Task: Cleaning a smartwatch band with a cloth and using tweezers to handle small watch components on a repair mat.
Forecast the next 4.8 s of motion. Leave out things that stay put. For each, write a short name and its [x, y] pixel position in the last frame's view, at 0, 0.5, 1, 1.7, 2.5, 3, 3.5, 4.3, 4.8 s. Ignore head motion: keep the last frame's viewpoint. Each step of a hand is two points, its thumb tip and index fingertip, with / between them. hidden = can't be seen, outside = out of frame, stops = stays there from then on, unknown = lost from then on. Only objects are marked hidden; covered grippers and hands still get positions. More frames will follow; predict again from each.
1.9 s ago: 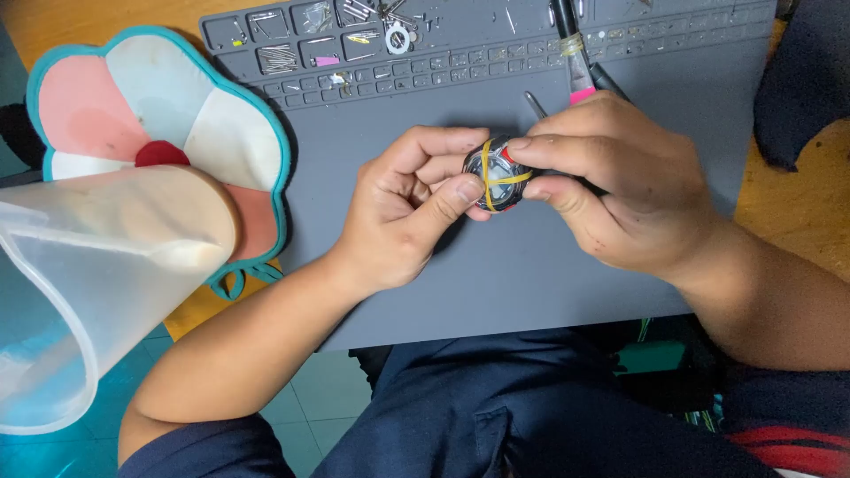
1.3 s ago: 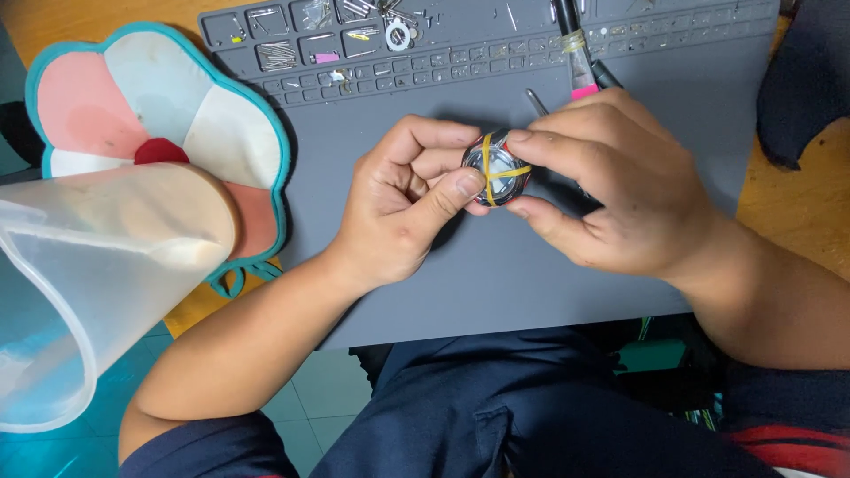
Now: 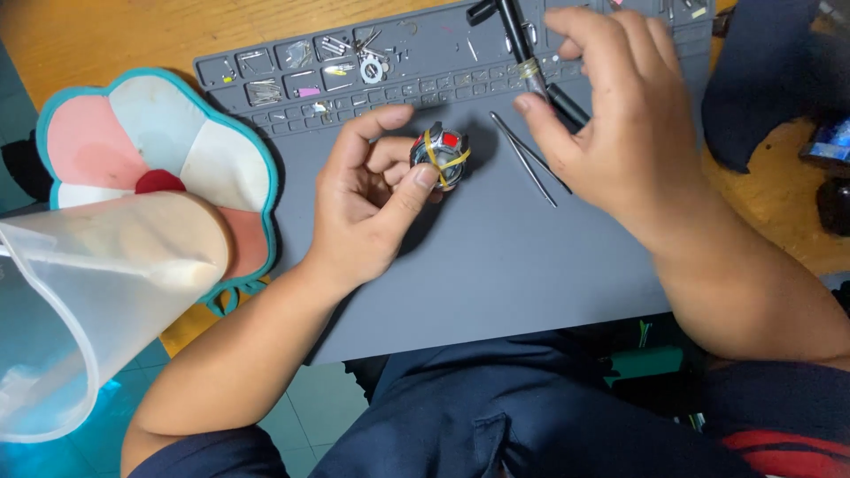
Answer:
round watch case wrapped in yellow band: [440, 158] [433, 155] [406, 159] [454, 183] [480, 202] [478, 192] [465, 185] stops
black brush with pink bristles: [529, 69] [643, 59] [630, 43] [607, 77] stops
short black watch strap half: hidden hidden hidden hidden hidden hidden outside [457, 203] [459, 207]
yellow rubber band: hidden hidden hidden hidden hidden hidden [483, 31] [431, 233] [436, 239]
left hand: [427, 174]/[406, 120] [412, 169]/[408, 113] [434, 177]/[397, 120] [455, 207]/[444, 142] [470, 239]/[464, 187] [458, 231]/[450, 187] [436, 252]/[393, 198] [458, 227]/[451, 171] [461, 239]/[453, 180]
right hand: [527, 98]/[551, 27] [639, 66]/[616, 44] [564, 104]/[578, 72] [534, 111]/[537, 94] [512, 58]/[480, 36] unknown

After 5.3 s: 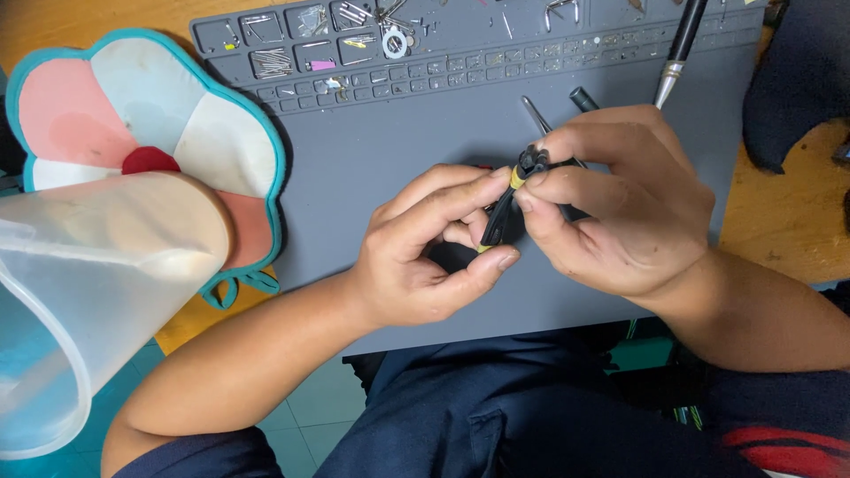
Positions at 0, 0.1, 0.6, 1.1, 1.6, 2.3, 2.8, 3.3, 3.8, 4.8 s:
short black watch strap half: [502, 212] [503, 210] [509, 219] [501, 217] [484, 212] [475, 205] [488, 220] [496, 232] [491, 226] [480, 208]
long black watch strap half with holes: hidden hidden hidden [476, 274] [452, 268] [443, 270] [481, 264] [493, 273] [486, 267] [453, 274]
yellow rubber band: [517, 178] [518, 176] [524, 184] [511, 190] [497, 191] [492, 186] [495, 199] [502, 214] [496, 203] [498, 189]
yellow rubber band: [482, 248] [485, 247] [484, 254] hidden hidden hidden [481, 264] [493, 277] [486, 271] [464, 261]
left hand: [509, 251]/[495, 180] [509, 251]/[496, 181] [505, 256]/[506, 193] [504, 241]/[501, 167] [494, 225]/[493, 167] [479, 216]/[483, 175] [491, 224]/[513, 198] [495, 234]/[511, 209] [493, 226]/[510, 196] [486, 210]/[511, 161]
right hand: [531, 179]/[531, 187] [531, 171]/[532, 187] [540, 186]/[544, 188] [523, 199]/[535, 186] [511, 203]/[521, 192] [504, 206]/[530, 195] [499, 214]/[542, 210] [511, 233]/[526, 224] [509, 200]/[530, 239] [525, 188]/[588, 229]

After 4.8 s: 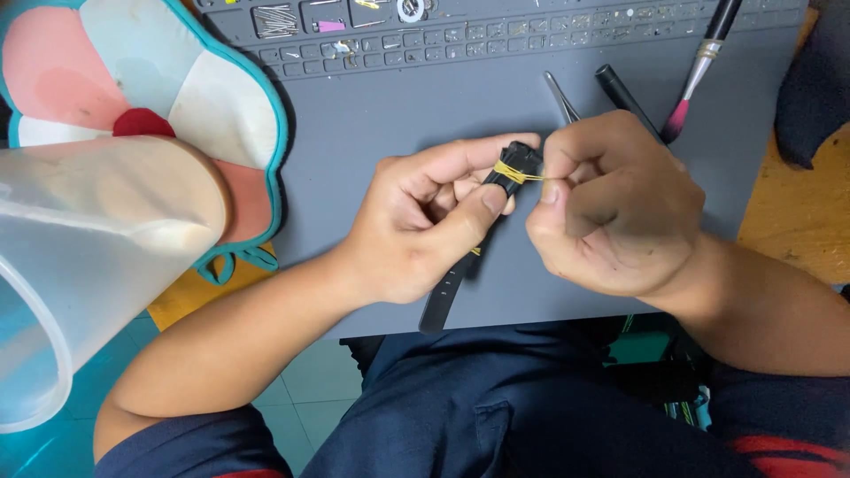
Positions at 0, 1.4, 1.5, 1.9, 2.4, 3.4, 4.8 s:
short black watch strap half: [494, 194] [506, 212] [508, 201] [490, 193] [485, 181] [487, 192] [490, 188]
long black watch strap half with holes: [462, 263] [423, 295] [427, 281] [437, 236] hidden hidden hidden
yellow rubber band: [515, 174] [530, 203] [531, 193] [525, 174] [515, 166] [561, 179] [569, 152]
yellow rubber band: [474, 250] hidden hidden [454, 221] [452, 217] [449, 207] hidden
left hand: [500, 196]/[531, 145] [505, 223]/[556, 186] [506, 217]/[546, 179] [485, 183]/[530, 160] [501, 198]/[525, 154] [514, 207]/[535, 145] [510, 201]/[527, 142]
right hand: [544, 174]/[609, 221] [556, 169]/[612, 204] [564, 162]/[618, 194] [583, 168]/[584, 197] [586, 157]/[541, 173] [627, 175]/[604, 192] [685, 161]/[567, 163]

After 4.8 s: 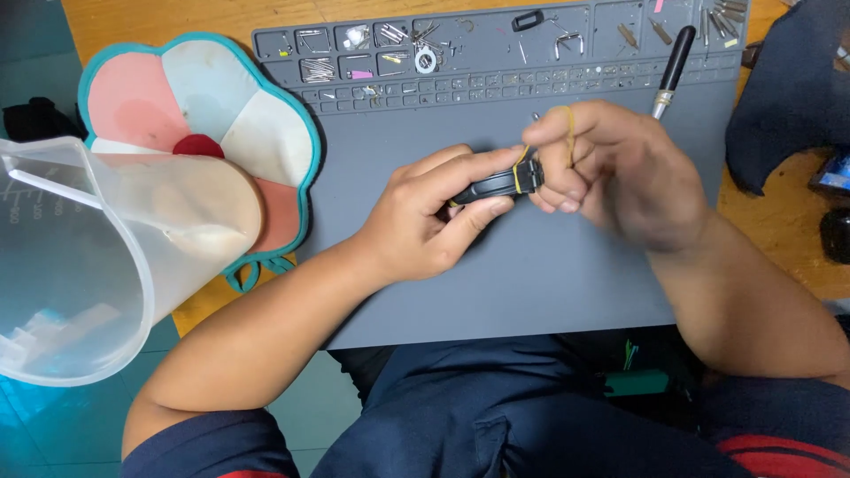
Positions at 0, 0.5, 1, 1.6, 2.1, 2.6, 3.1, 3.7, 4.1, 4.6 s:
round watch case wrapped in yellow band: [490, 188] [490, 188] [490, 188] [490, 188] [490, 188] [490, 188] [475, 230] [499, 223] stops
short black watch strap half: [486, 190] [472, 176] [476, 176] [465, 155] [449, 128] [399, 100] [389, 110] [481, 190] [487, 190] [474, 199]
long black watch strap half with holes: hidden hidden hidden hidden [436, 194] [460, 151] [463, 107] [535, 132] [533, 123] [516, 141]
yellow rubber band: [545, 153] [529, 156] [537, 165] [572, 154] hidden hidden hidden hidden hidden hidden
yellow rubber band: hidden [444, 197] [447, 200] hidden hidden [438, 132] [438, 108] [513, 161] [517, 158] [505, 173]
left hand: [503, 201]/[515, 153] [493, 187]/[504, 144] [494, 189]/[505, 146] [473, 171]/[482, 122] [447, 141]/[451, 86] [410, 121]/[407, 99] [402, 110]/[390, 111] [488, 196]/[480, 136] [490, 201]/[496, 148] [495, 197]/[492, 148]
right hand: [624, 153]/[544, 165] [562, 197]/[529, 179] [568, 193]/[554, 195] [602, 144]/[600, 132] [793, 29]/[765, 46] unknown

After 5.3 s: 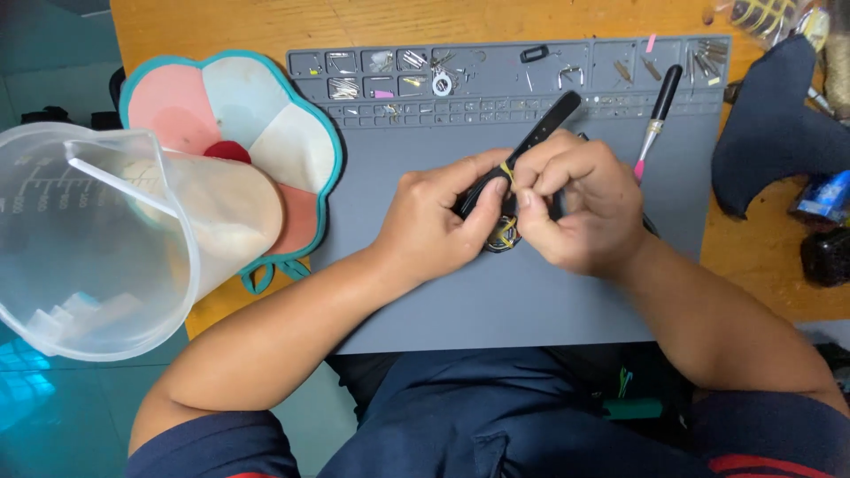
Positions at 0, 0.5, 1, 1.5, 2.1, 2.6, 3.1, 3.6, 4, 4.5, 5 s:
short black watch strap half: [478, 194] [479, 185] [482, 198] [484, 225] [474, 211] [488, 245] [484, 240] [480, 200] [490, 239] [483, 193] [475, 193]
long black watch strap half with holes: [531, 141] [531, 150] [536, 171] [551, 215] [546, 168] [546, 239] [546, 243] [536, 165] [567, 248] [534, 170] [541, 167]
yellow rubber band: [507, 173] [515, 166] [527, 171] [559, 201] [553, 166] [559, 226] [534, 231] [513, 180] [568, 219] [537, 150] [530, 187]
left hand: [497, 183]/[513, 160] [483, 179]/[511, 156] [491, 197]/[530, 161] [493, 224]/[548, 198] [489, 201]/[529, 164] [509, 254]/[551, 225] [526, 263]/[540, 218] [502, 200]/[511, 154] [512, 253]/[536, 233] [505, 195]/[515, 171] [491, 198]/[513, 169]
right hand: [520, 181]/[537, 194] [563, 223]/[563, 199] [602, 202]/[626, 144] [655, 167]/[624, 162] [665, 203]/[660, 125] [680, 128]/[589, 144] [620, 177]/[565, 178] [562, 233]/[528, 191] [722, 134]/[657, 219] [662, 217]/[552, 135] [678, 163]/[595, 214]

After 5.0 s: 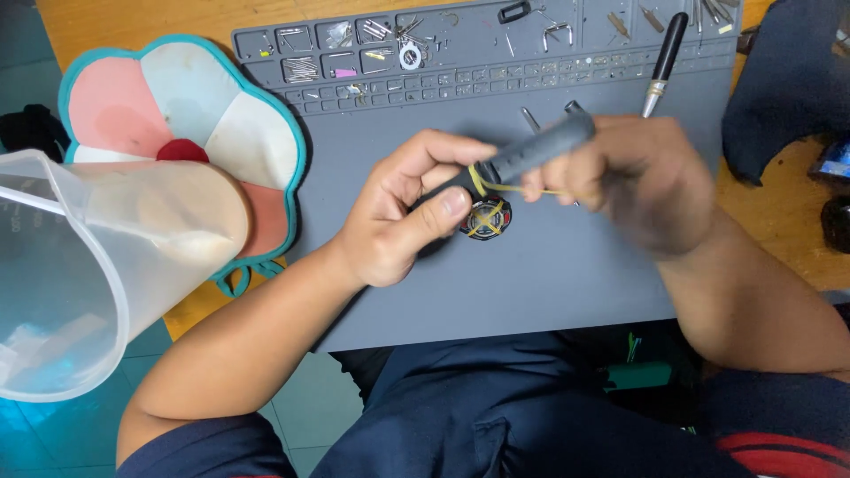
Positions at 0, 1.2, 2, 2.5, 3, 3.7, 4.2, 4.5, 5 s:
short black watch strap half: [445, 191] [459, 207] [451, 199] [460, 190] [426, 148] [401, 133] [428, 142] [444, 152] [511, 335]
long black watch strap half with holes: [518, 158] [525, 175] [516, 154] [525, 155] [490, 109] [507, 135] [511, 158] stops
yellow rubber band: [502, 186] [542, 90] [489, 185] hidden hidden hidden hidden hidden hidden
dark navy cloth: [784, 82] [784, 82] [784, 82] [784, 82] [784, 82] [784, 82] [784, 82] [784, 82] [597, 265]
left hand: [462, 197]/[487, 160] [475, 218]/[493, 179] [463, 212]/[471, 160] [475, 197]/[488, 150] [439, 148]/[464, 103] [403, 136]/[424, 114] [425, 139]/[421, 142] [441, 153]/[442, 155] [502, 346]/[516, 332]
right hand: [671, 158]/[581, 210] [716, 53]/[568, 40] [534, 183]/[529, 199] outside/[695, 27] [663, 14]/[680, 42] [562, 125]/[550, 107] unknown

